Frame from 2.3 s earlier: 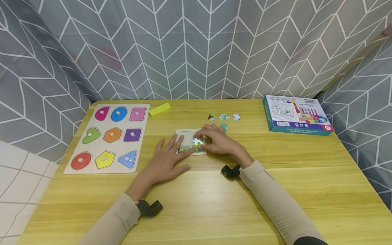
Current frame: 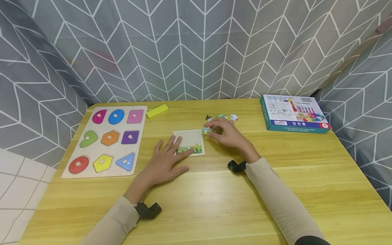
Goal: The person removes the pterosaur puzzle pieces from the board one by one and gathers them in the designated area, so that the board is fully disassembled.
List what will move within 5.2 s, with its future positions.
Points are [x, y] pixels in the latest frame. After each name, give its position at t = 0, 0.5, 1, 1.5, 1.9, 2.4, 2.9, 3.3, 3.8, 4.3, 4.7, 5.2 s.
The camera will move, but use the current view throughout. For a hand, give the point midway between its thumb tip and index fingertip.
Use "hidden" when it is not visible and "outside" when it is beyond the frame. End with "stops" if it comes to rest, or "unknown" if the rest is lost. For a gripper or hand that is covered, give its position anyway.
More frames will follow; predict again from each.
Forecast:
light blue jigsaw piece: [207, 131] [222, 124] [231, 124] [234, 129] stops
right hand: [204, 131] [219, 124] [228, 124] [232, 128] [232, 128] [233, 128] [233, 127] [233, 127] [232, 125] [220, 128] [207, 136] [197, 148]

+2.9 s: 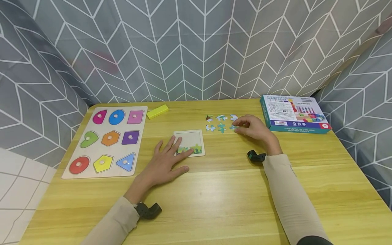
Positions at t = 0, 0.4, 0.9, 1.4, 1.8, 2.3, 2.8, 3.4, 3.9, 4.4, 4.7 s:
right hand: [233, 127] [233, 127] [232, 125] [220, 129] [207, 136] [197, 148] [196, 151] [196, 152] [195, 150] stops

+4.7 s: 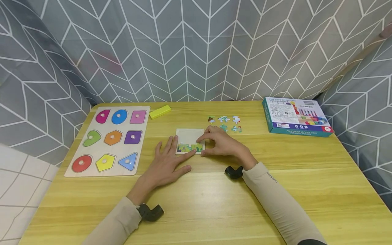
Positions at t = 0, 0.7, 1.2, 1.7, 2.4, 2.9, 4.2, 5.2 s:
green jigsaw corner piece with dark purple patch: [182, 148] [182, 148] [182, 148] [182, 148] [183, 147] [182, 147] [192, 142] [212, 142]
right hand: [197, 149] [186, 144] [182, 147] [182, 147] [182, 146] [180, 145] [192, 138] [212, 138]

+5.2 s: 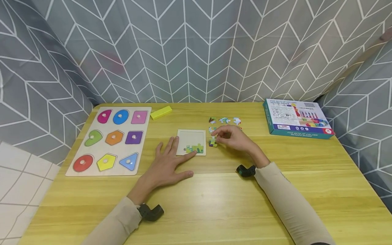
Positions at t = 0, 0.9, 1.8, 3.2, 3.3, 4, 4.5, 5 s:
right hand: [213, 138] [211, 142] [211, 141] [195, 150] [195, 150] [192, 147] stops

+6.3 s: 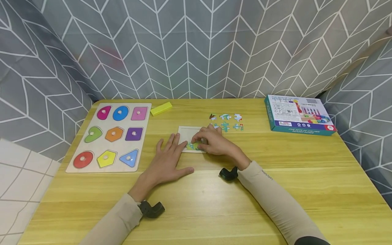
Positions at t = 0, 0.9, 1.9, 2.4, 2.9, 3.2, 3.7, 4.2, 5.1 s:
green and yellow jigsaw edge piece: [192, 146] [192, 146] [191, 146] [190, 147] [190, 146] [193, 144] [203, 138] [208, 137] [225, 140]
right hand: [193, 146] [193, 146] [192, 146] [191, 146] [192, 144] [195, 141] [205, 136] [211, 135] [227, 138]

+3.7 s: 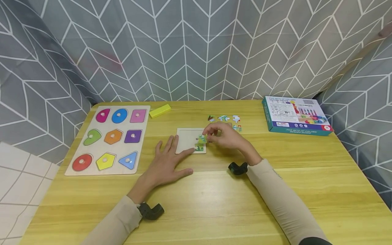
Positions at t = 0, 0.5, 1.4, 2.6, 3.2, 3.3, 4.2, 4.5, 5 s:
green and yellow jigsaw edge piece: [202, 140] [207, 139] [224, 142] stops
right hand: [204, 137] [209, 136] [226, 139] stops

